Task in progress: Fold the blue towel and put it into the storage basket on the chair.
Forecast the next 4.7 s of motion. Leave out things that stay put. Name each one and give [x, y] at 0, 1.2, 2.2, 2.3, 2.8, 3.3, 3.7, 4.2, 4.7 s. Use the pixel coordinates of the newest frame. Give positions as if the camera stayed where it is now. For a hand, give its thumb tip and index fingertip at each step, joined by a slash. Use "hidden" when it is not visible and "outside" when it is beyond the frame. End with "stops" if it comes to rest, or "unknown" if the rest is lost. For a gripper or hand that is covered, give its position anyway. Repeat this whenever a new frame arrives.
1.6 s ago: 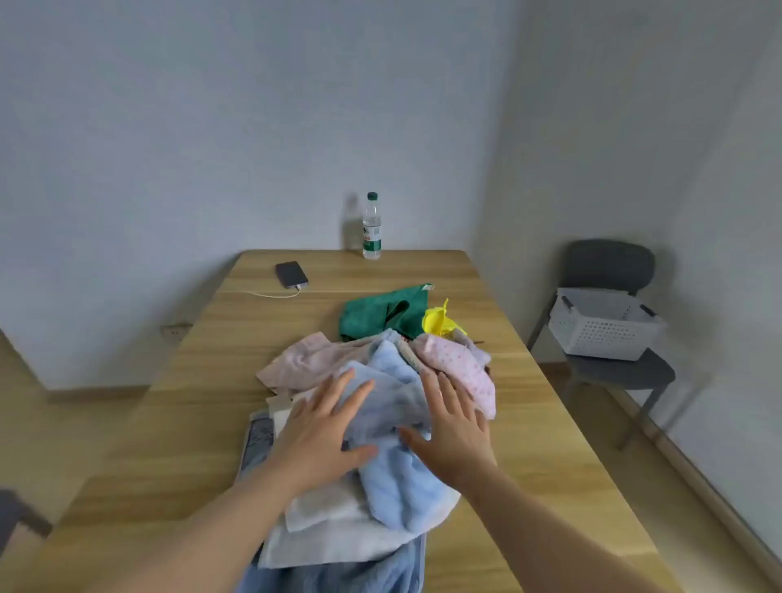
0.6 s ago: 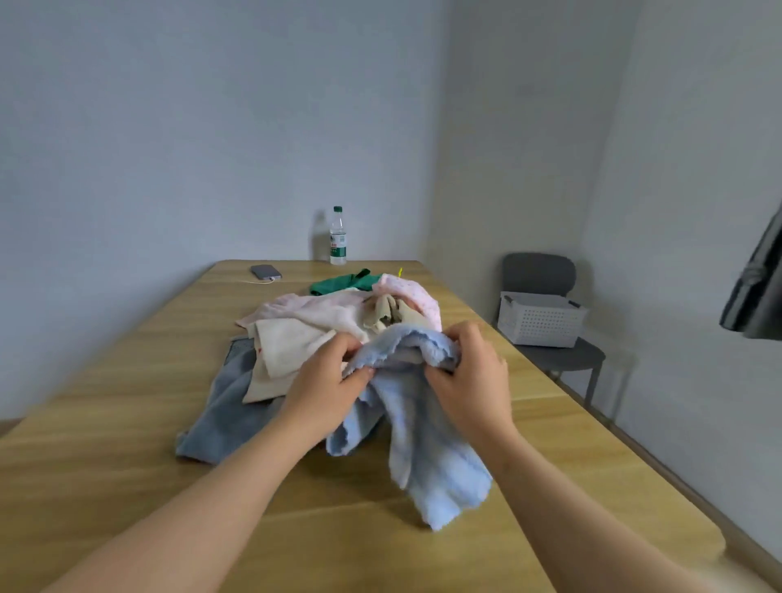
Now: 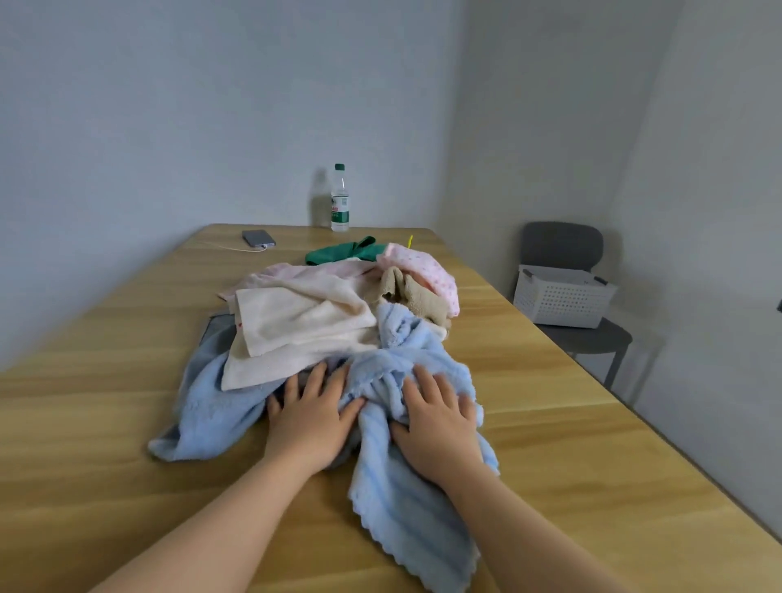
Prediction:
light blue striped towel: [401, 428] [383, 472] [396, 485] [398, 483] [382, 490] [379, 473] [367, 482] [371, 496] [398, 496]
left hand: [358, 386]/[343, 351] [238, 416]/[219, 377] [357, 432]/[379, 390] [356, 444]/[366, 403] [288, 436]/[262, 428] [378, 451]/[362, 405] [376, 435]/[386, 407] [384, 442]/[376, 404] [491, 469]/[471, 419]
right hand: [391, 408]/[399, 364] [496, 438]/[466, 414] [462, 428]/[470, 451] [458, 429]/[463, 438] [501, 439]/[503, 438] [495, 425]/[492, 428] [491, 433]/[492, 435] [480, 415]/[470, 386] [562, 426]/[584, 426]

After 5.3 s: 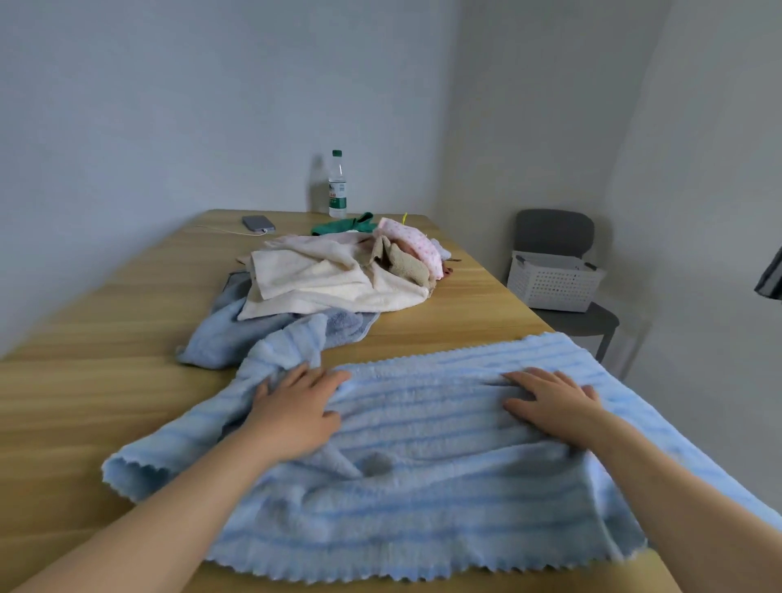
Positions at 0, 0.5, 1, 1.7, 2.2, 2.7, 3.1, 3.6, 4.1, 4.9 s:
light blue striped towel: [422, 452] [413, 462] [407, 461] [400, 456] [393, 453] [386, 458] [366, 472] [369, 480] [351, 467] [372, 476]
left hand: [336, 402]/[349, 367] [217, 384]/[232, 381] [236, 397]/[264, 373] [209, 404]/[182, 384] [226, 389]/[199, 357] [110, 477]/[89, 444] outside outside/[167, 490] [365, 525]/[351, 451] [90, 450]/[50, 443]
right hand: [503, 396]/[501, 369] [370, 392]/[379, 362] [385, 389]/[396, 355] [366, 388]/[374, 364] [376, 390]/[383, 364] [224, 461]/[230, 423] [209, 488]/[222, 454] [250, 511]/[253, 504] [470, 490]/[473, 448] [303, 465]/[314, 433]

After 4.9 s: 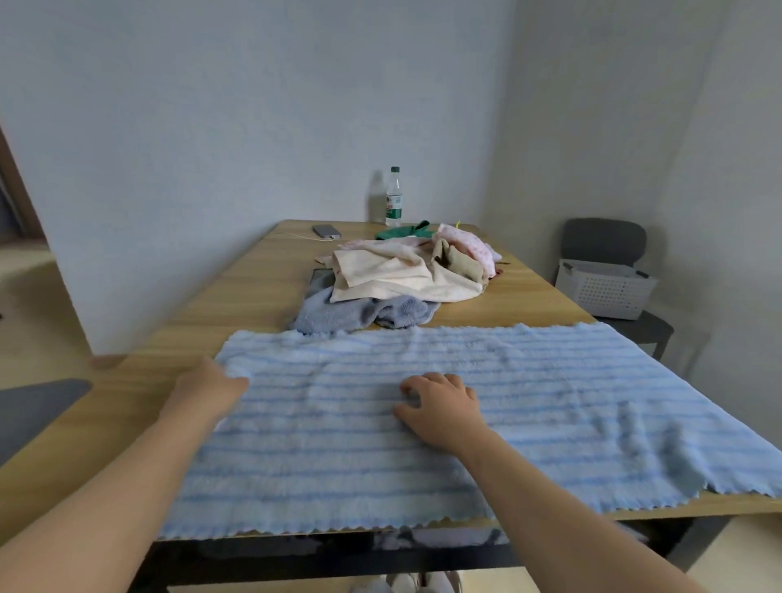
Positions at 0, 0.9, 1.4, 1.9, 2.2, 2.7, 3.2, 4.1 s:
light blue striped towel: [446, 416] [545, 413] [487, 415] [473, 418] [481, 419] [489, 419] [546, 418] [462, 404]
left hand: [249, 378]/[219, 374] [479, 374]/[472, 356] [406, 373]/[400, 350] [401, 342]/[391, 317] [395, 347]/[402, 332] [439, 266]/[453, 266] [557, 270]/[571, 265] [461, 349]/[449, 332]
right hand: [396, 399]/[400, 381] [530, 365]/[544, 337] [481, 360]/[483, 340] [431, 363]/[426, 358] [420, 393]/[421, 368] [520, 363]/[519, 350] [647, 379]/[645, 367] [570, 383]/[568, 362]

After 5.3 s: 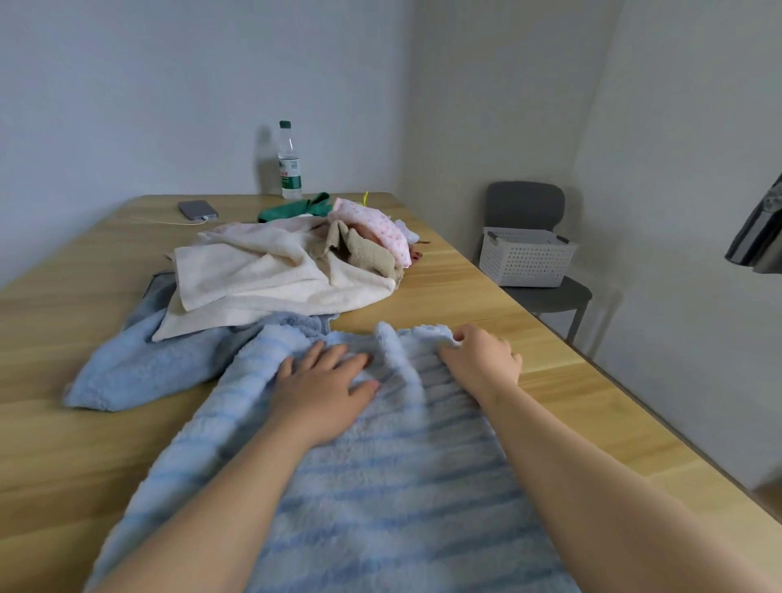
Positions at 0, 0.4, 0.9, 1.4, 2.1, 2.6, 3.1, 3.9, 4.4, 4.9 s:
light blue striped towel: [367, 465] [379, 459] [424, 461] [411, 458] [444, 459] [429, 443] [426, 470] [472, 552] [452, 505] [462, 498]
left hand: [374, 371]/[368, 344] [383, 367]/[372, 343] [336, 331]/[347, 319] [276, 352]/[281, 353] [312, 331]/[318, 319] [294, 315]/[296, 316] [380, 418]/[379, 384] outside/[428, 578] outside/[445, 588] outside
right hand: [449, 339]/[454, 331] [488, 334]/[485, 333] [526, 322]/[520, 305] [512, 334]/[516, 313] [570, 334]/[566, 335] [541, 324]/[538, 329] [489, 359]/[485, 361] outside/[472, 572] [690, 554]/[700, 545] [703, 517]/[706, 494]

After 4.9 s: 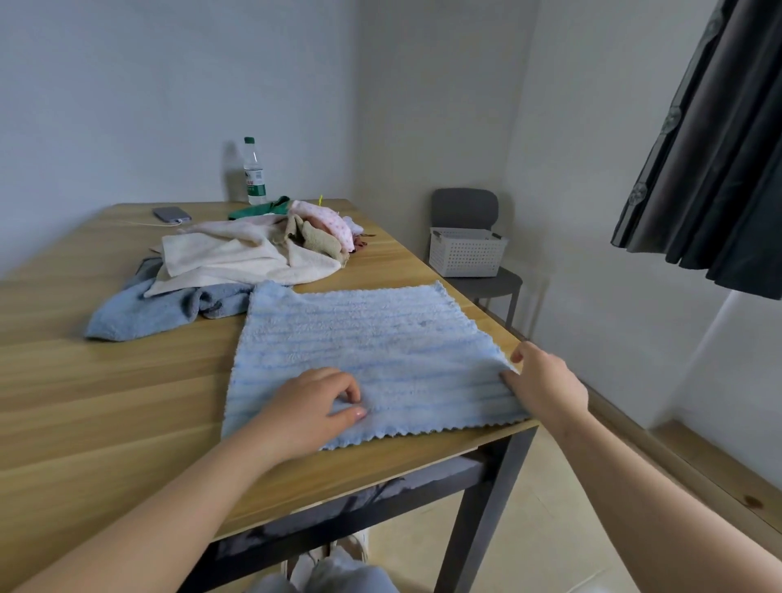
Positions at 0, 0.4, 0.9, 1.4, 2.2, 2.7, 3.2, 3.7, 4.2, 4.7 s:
light blue striped towel: [367, 361] [365, 361] [350, 386] [351, 357] [336, 338] [336, 339] [342, 320] [351, 311] [331, 217] [344, 219]
left hand: [369, 405]/[362, 406] [319, 461]/[331, 422] [289, 524]/[295, 472] [221, 341]/[233, 328] [247, 299]/[236, 311] [253, 292]/[249, 290] [289, 267]/[277, 247] [287, 301]/[277, 286] [261, 133]/[248, 100] [240, 20]/[237, 7]
right hand: [509, 365]/[515, 356] [448, 422]/[453, 400] [483, 429]/[474, 426] [488, 329]/[499, 340] [436, 287]/[435, 292] [431, 292]/[440, 278] [329, 279]/[332, 250] [309, 268]/[318, 263] [367, 110]/[370, 107] outside/[406, 39]

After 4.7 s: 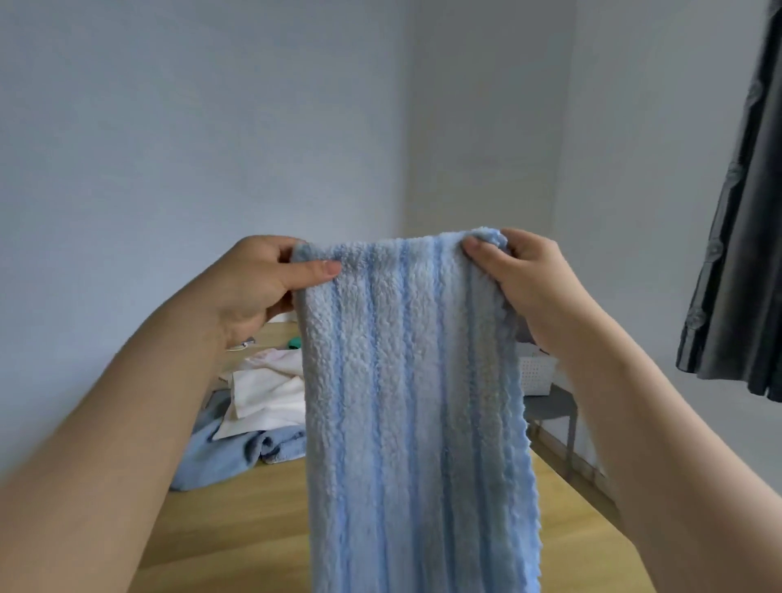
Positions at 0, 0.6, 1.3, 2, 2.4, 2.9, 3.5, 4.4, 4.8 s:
light blue striped towel: [415, 416] [413, 316] [424, 518] [410, 474] [403, 465] [414, 504] [413, 524] [397, 517] [448, 474]
left hand: [341, 266]/[340, 259] [359, 285]/[352, 261] [372, 497]/[372, 487] [371, 416]/[361, 408] [390, 430]/[401, 413] [388, 496]/[389, 479] [405, 478]/[399, 453] [388, 464]/[378, 482] [425, 431]/[427, 457]
right hand: [464, 234]/[466, 260] [490, 267]/[483, 264] [476, 501]/[482, 506] [443, 418]/[444, 410] [422, 435]/[414, 428] [427, 495]/[420, 482] [418, 478]/[422, 455] [424, 486]/[456, 510] [475, 457]/[485, 470]

